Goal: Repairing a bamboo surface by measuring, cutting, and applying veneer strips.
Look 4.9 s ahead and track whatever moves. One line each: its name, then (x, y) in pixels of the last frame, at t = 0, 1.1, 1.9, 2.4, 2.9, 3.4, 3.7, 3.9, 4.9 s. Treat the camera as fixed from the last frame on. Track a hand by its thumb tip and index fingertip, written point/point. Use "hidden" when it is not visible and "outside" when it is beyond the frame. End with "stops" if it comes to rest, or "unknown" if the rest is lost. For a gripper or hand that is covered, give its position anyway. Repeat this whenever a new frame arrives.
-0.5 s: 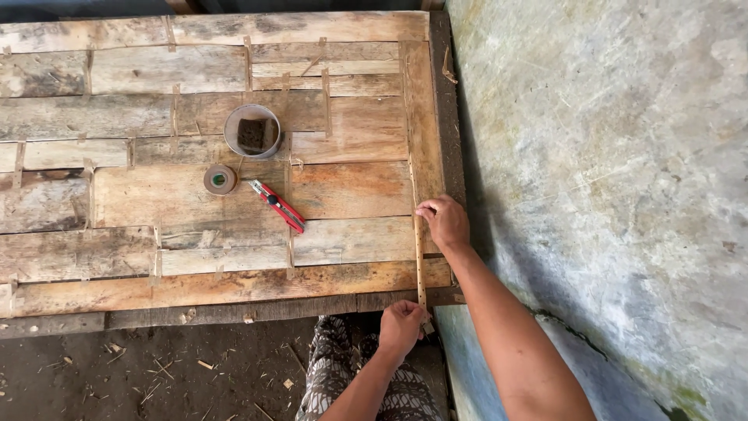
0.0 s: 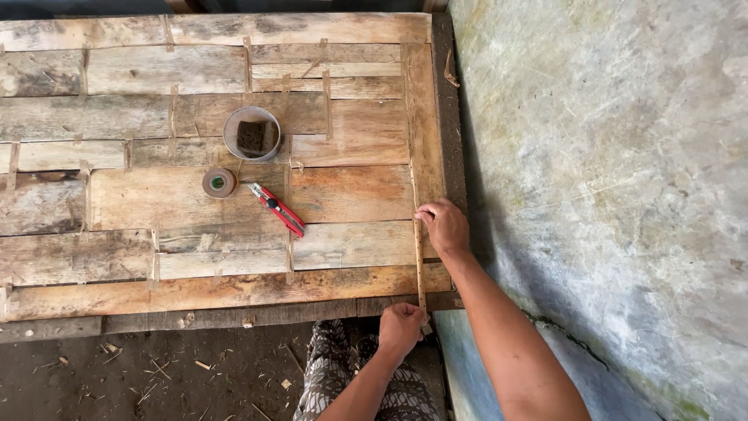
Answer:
left hand: (421, 310)/(423, 318) (405, 246)/(407, 218) (403, 245)/(405, 216) (403, 245)/(405, 215) (405, 247)/(406, 217) (406, 245)/(407, 216) (405, 246)/(406, 217) (404, 248)/(405, 219) (413, 258)/(410, 222)
right hand: (416, 215)/(420, 212) (430, 213)/(428, 204) (426, 211)/(431, 207) (416, 216)/(437, 217) (418, 225)/(436, 216) (419, 233)/(434, 220) (418, 241)/(433, 222) (423, 240)/(433, 216) (427, 250)/(430, 212)

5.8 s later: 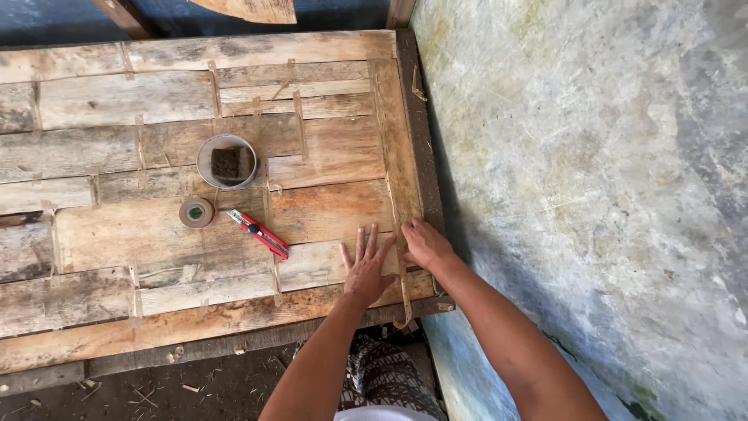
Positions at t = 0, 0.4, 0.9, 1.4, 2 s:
right hand: (406, 261)/(407, 231) (404, 264)/(406, 231) (406, 266)/(408, 238) (405, 284)/(407, 243) (405, 272)/(406, 236)

